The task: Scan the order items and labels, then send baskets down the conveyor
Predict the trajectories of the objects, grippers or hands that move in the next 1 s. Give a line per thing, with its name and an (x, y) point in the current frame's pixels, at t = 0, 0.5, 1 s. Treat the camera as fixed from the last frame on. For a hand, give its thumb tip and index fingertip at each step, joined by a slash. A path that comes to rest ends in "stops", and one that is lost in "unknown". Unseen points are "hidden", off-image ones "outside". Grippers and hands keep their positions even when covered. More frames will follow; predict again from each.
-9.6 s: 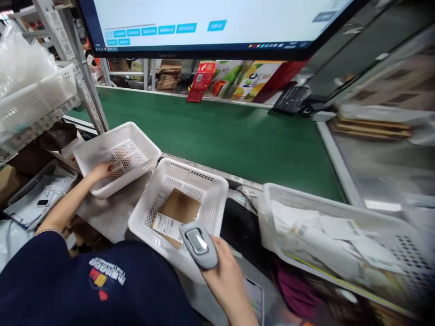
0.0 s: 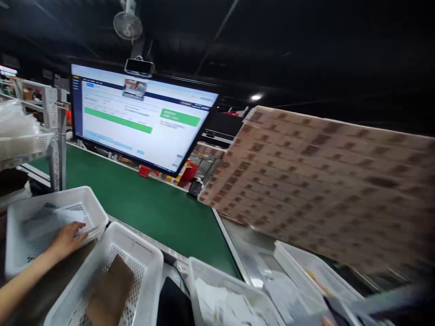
white perforated plastic basket: (53, 226) (57, 226) (57, 216)
left hand: (87, 233)/(87, 230) (53, 229)/(52, 225) (41, 204)/(31, 200)

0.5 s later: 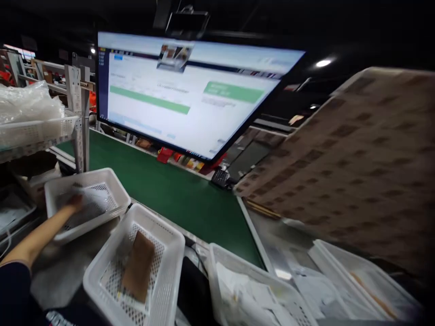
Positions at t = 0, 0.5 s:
left hand: (84, 206)/(83, 202) (72, 184)/(63, 180)

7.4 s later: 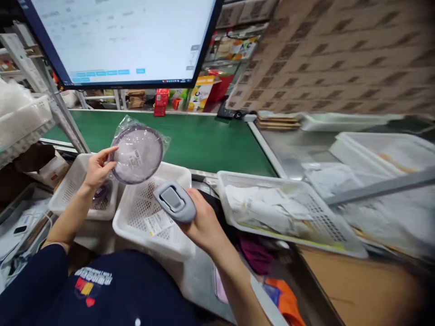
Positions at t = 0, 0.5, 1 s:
gray handheld barcode scanner: (175, 201) (217, 241) (182, 226)
round lid in clear bag: (137, 153) (155, 206) (155, 206)
left hand: (117, 161)/(116, 148) (108, 178)/(106, 168) (101, 187)/(96, 170)
right hand: (175, 211)/(174, 203) (211, 249)/(210, 239) (184, 234)/(176, 223)

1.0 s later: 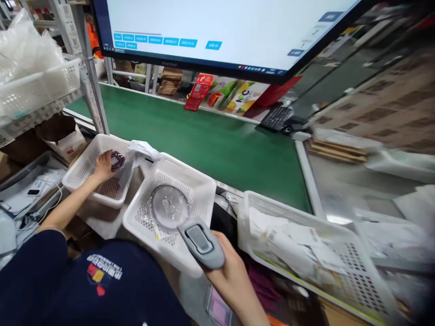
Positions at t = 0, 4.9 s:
left hand: (115, 171)/(113, 153) (100, 182)/(98, 181)

